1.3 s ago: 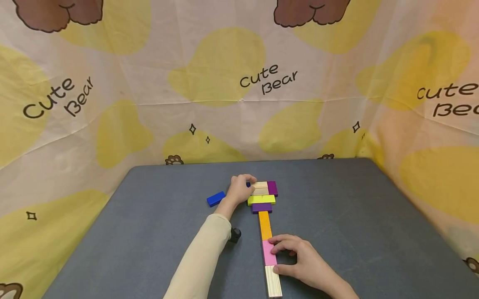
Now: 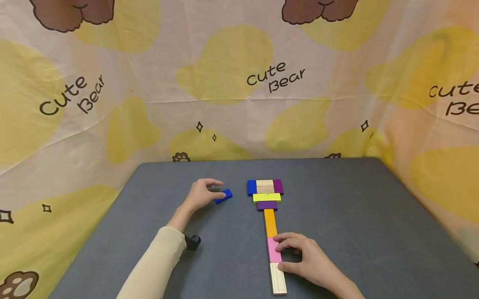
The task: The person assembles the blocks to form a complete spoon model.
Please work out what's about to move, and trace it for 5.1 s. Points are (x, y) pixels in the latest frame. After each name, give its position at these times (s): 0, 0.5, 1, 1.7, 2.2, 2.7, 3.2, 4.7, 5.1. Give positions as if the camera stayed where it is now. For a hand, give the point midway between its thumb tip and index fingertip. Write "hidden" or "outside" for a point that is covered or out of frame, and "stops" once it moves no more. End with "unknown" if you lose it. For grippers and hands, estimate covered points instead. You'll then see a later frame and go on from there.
blue block: (223, 196) (223, 196) (222, 196) (222, 196) (222, 195) (229, 184) (252, 173) (264, 176) (265, 176)
left hand: (220, 190) (215, 197) (214, 198) (214, 199) (214, 197) (222, 186) (245, 174) (256, 175) (255, 174)

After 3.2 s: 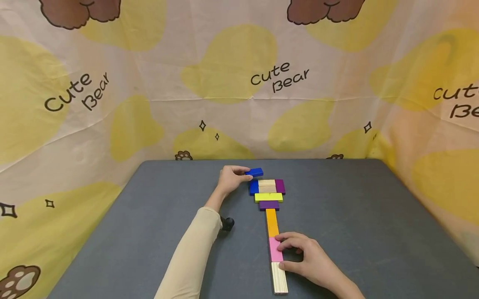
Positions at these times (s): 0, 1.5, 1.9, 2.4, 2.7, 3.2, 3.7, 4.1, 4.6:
blue block: (254, 173) (266, 175) stops
left hand: (247, 174) (258, 175) (257, 173) (257, 174) (253, 169) (242, 185) (232, 215) (232, 225) (228, 226)

